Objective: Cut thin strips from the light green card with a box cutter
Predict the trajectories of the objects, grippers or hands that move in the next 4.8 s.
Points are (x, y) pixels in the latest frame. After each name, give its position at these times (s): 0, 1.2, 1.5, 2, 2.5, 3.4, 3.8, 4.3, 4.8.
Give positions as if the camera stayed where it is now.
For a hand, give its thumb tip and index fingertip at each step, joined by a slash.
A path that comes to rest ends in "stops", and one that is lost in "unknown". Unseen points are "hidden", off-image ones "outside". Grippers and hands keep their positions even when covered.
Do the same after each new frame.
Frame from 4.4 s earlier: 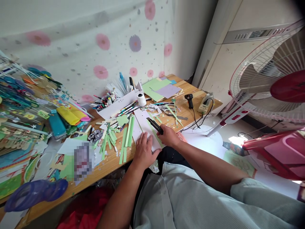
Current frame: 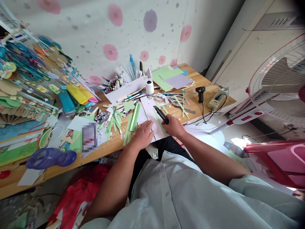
black box cutter: (162, 115) (162, 116) (164, 115) (165, 115) (159, 114) (156, 114) (156, 115) (167, 136) (184, 126)
left hand: (155, 132)/(155, 123) (162, 140)/(157, 125) stops
right hand: (165, 125)/(164, 123) (164, 125)/(163, 123) (163, 124)/(164, 122) (166, 120)/(165, 112) (161, 119)/(160, 112) (157, 120)/(157, 113) (159, 120)/(157, 115) (172, 146)/(168, 136) (185, 138)/(185, 124)

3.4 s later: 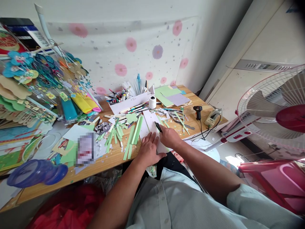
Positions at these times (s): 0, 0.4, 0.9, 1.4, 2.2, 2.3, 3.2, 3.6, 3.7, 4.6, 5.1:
black box cutter: (159, 128) (160, 129) (171, 151) (189, 141) (169, 145) (169, 146) (177, 153) (174, 154) (175, 154) (182, 142) (179, 144)
right hand: (160, 133)/(160, 127) (162, 134)/(161, 129) (177, 161)/(172, 150) (191, 153)/(189, 139) (173, 153)/(168, 142) (173, 154)/(168, 143) (184, 161)/(176, 148) (179, 162)/(173, 152) (180, 163)/(173, 153) (175, 150)/(178, 148) (167, 149)/(173, 150)

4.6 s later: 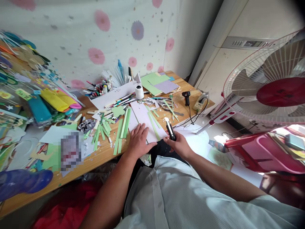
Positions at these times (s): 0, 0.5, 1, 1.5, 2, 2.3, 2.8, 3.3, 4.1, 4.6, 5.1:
black box cutter: (170, 130) (168, 132) (165, 122) (162, 112) (161, 124) (158, 126) (157, 126) (154, 125) stops
light green card strip: (154, 126) (156, 125) (154, 120) (153, 115) (152, 116) (154, 118) (153, 117) (152, 118) (150, 127) stops
right hand: (163, 139)/(167, 136) (157, 138)/(163, 139) unknown

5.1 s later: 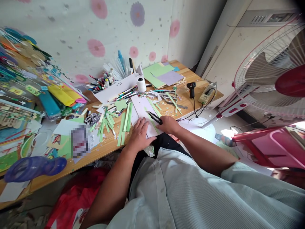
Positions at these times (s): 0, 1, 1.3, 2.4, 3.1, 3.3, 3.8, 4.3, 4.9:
black box cutter: (155, 118) (155, 119) (155, 118) (156, 118) (155, 118) (156, 119) (166, 109) (159, 110) (161, 113)
right hand: (157, 126)/(160, 124) (157, 127)/(159, 125) (157, 126)/(159, 125) (157, 126)/(160, 125) (157, 126)/(160, 125) (157, 126)/(160, 125) (165, 119)/(167, 118) (163, 117)/(163, 115) (161, 120)/(163, 121)

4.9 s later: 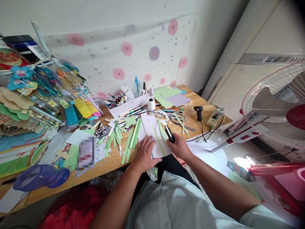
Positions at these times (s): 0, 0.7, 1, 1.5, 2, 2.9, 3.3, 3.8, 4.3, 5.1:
black box cutter: (169, 133) (167, 139) (165, 138) (167, 136) (168, 134) (164, 142) (167, 138) (166, 136) (161, 130) (160, 132)
right hand: (168, 140)/(171, 141) (168, 147)/(168, 147) (168, 147)/(168, 148) (166, 147)/(165, 143) (164, 145)/(163, 140) (169, 152)/(160, 146) (168, 149)/(163, 141) (165, 146)/(163, 141) (160, 140)/(158, 135) (163, 142)/(160, 138)

